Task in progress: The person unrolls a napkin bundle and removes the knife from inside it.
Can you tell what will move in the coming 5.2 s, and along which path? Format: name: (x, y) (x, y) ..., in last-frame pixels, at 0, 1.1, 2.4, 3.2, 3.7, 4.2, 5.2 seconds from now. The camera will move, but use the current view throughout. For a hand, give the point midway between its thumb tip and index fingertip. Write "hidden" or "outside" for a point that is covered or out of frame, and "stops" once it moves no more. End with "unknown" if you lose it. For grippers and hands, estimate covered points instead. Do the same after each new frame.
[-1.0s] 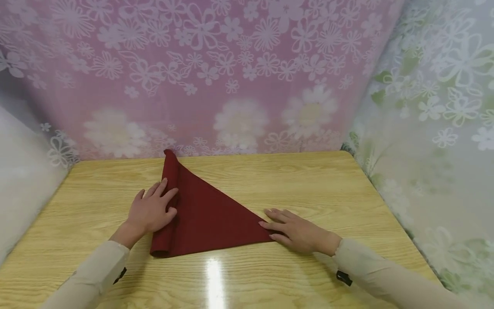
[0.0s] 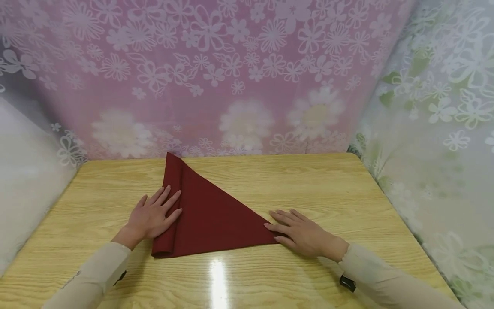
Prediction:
dark red cloth napkin: (205, 216) (220, 215) (248, 215) stops
left hand: (185, 201) (201, 199) unknown
right hand: (276, 231) (291, 232) (319, 229) (311, 231) stops

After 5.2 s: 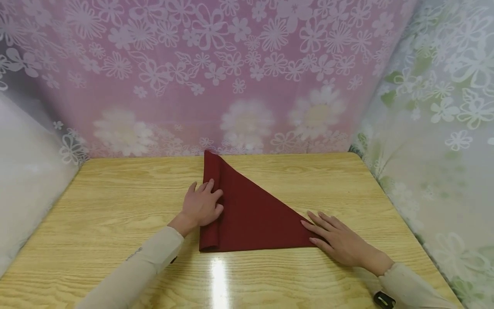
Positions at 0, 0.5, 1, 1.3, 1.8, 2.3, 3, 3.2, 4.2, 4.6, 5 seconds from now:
dark red cloth napkin: (246, 213) (245, 214) (243, 213) (236, 212) (235, 212) (235, 212) (235, 212) (235, 213) (234, 213) (232, 213) (228, 213)
gold table knife: hidden hidden hidden (201, 168) (201, 168) (201, 168) (200, 168) (200, 168) (195, 170) (193, 170) (185, 175)
left hand: (225, 197) (222, 197) (216, 198) (209, 198) (208, 201) unknown

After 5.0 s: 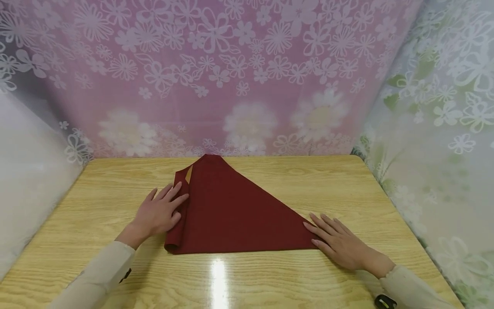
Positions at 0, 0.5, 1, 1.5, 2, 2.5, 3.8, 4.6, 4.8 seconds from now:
dark red cloth napkin: (231, 214) (229, 213) (229, 214) (229, 214) (229, 214) (229, 214) (221, 214) stops
gold table knife: (188, 176) (187, 176) (187, 176) (187, 176) (188, 177) (188, 178) (175, 183) stops

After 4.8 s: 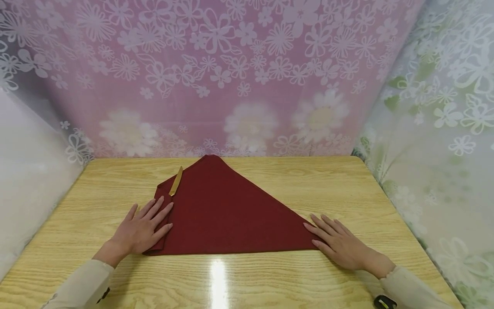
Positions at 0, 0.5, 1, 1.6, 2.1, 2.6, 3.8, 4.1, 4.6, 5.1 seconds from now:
gold table knife: (175, 184) (175, 184) (175, 184) (175, 185) (175, 184) (174, 183) (165, 188) stops
left hand: (178, 214) (178, 215) (176, 212) (178, 209) (178, 208) (175, 205) (168, 215) (169, 215) (169, 219) (164, 221)

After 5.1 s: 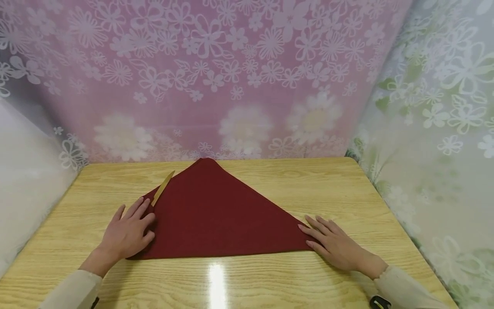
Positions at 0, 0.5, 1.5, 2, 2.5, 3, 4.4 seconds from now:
left hand: (159, 224) (154, 223) (127, 231) (128, 230) (141, 233) (141, 232) (133, 232)

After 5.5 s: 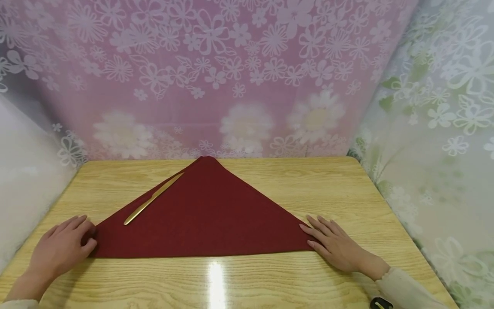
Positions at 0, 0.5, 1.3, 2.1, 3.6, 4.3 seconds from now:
left hand: (103, 237) (101, 238) (82, 243) (75, 248) (150, 203) (152, 208)

